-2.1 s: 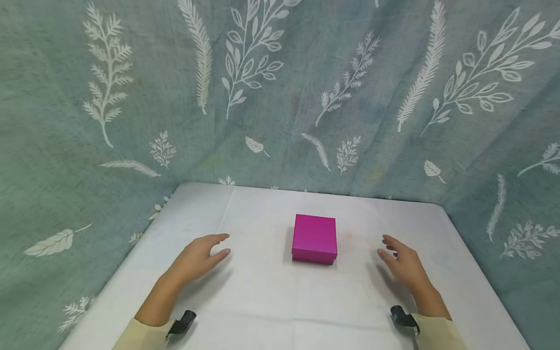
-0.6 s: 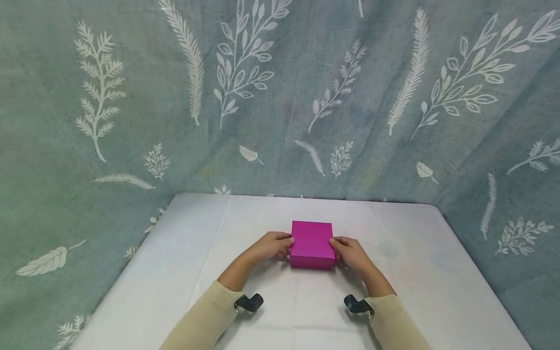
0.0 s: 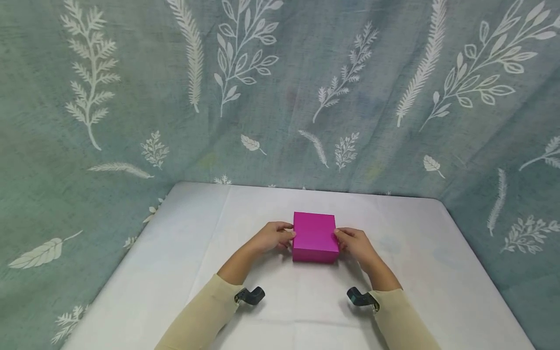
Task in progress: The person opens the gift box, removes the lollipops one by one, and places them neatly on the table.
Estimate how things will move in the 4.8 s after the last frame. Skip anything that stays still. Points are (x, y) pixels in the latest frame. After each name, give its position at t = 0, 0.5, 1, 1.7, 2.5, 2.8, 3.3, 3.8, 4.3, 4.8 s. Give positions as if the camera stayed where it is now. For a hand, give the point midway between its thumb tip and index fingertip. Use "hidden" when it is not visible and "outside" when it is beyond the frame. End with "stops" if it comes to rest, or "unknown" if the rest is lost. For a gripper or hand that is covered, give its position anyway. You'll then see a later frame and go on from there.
magenta gift box lid: (315, 233) (316, 233) (317, 230) (298, 221) (268, 230) (256, 241) (235, 260) (219, 268) (215, 269) (214, 271)
left hand: (285, 229) (285, 228) (286, 223) (264, 215) (234, 224) (225, 239) (205, 257) (190, 265) (186, 267) (185, 269)
right hand: (323, 230) (324, 230) (326, 222) (308, 216) (280, 233) (267, 245) (246, 264) (229, 270) (226, 273) (227, 274)

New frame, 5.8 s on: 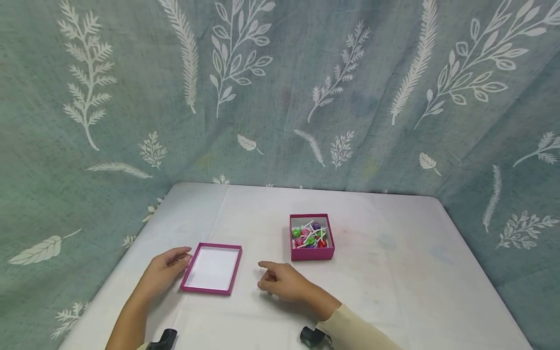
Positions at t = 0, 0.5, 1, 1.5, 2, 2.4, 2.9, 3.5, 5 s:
green lollipop: (297, 232) (297, 232) (297, 232) (297, 232) (297, 232) (297, 232) (297, 232) hidden (311, 217)
left hand: (182, 252) (223, 245) (274, 239) (282, 230) stops
right hand: (247, 273) (276, 270) (302, 241) (296, 226) (290, 222) (293, 216) (284, 223) (278, 233) (294, 218)

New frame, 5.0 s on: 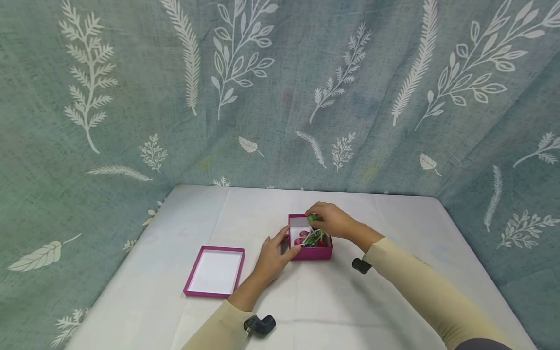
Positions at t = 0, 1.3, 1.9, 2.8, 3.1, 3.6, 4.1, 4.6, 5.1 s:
green lollipop: (313, 219) (350, 231) (352, 234) (350, 226) (350, 226) (349, 226) (343, 227) stops
right hand: (297, 220) (337, 229) (340, 231) (337, 224) (337, 224) (337, 224) (335, 218) (318, 216) (294, 219)

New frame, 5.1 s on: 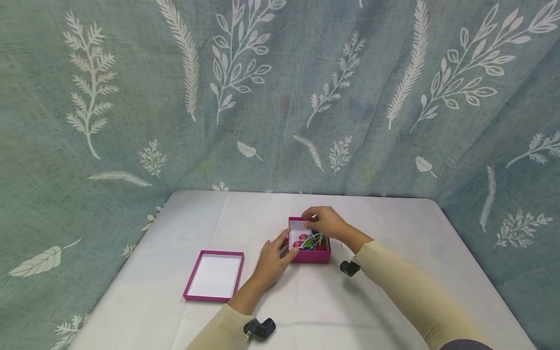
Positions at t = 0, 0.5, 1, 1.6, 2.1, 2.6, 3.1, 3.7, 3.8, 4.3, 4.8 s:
pink lollipop: (303, 237) (303, 237) (301, 236) (299, 235) hidden hidden hidden hidden hidden hidden (315, 221)
right hand: (293, 221) (288, 236) (286, 237) (285, 232) (286, 236) (289, 234) (289, 232) (285, 235) (284, 234) (287, 232) (296, 223)

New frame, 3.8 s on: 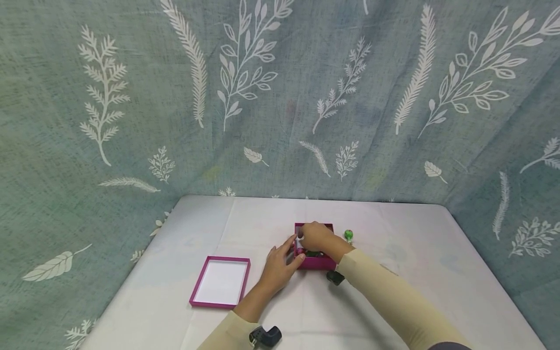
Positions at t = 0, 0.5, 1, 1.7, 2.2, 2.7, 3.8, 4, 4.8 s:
pink lollipop: hidden hidden (321, 227) (346, 227) (359, 230) (361, 233) (356, 232) stops
right hand: (290, 239) (293, 237) (303, 228) (331, 225) (345, 227) (347, 231) (345, 231) (341, 227) (308, 226)

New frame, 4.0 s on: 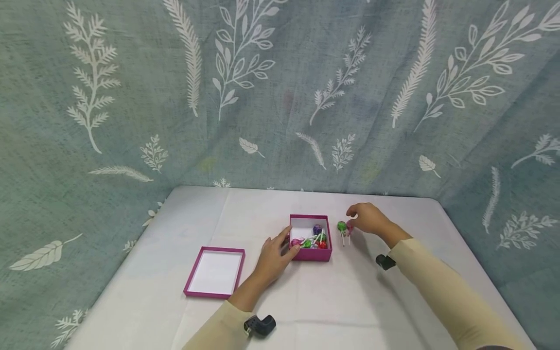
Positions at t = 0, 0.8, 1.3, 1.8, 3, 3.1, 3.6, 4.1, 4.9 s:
purple lollipop: (317, 229) (317, 229) hidden hidden (305, 226) (307, 223) (320, 211) (338, 211) (359, 223)
right hand: (336, 219) (303, 219) (298, 227) (295, 233) (292, 223) (292, 222) (306, 208) (325, 211) (346, 221)

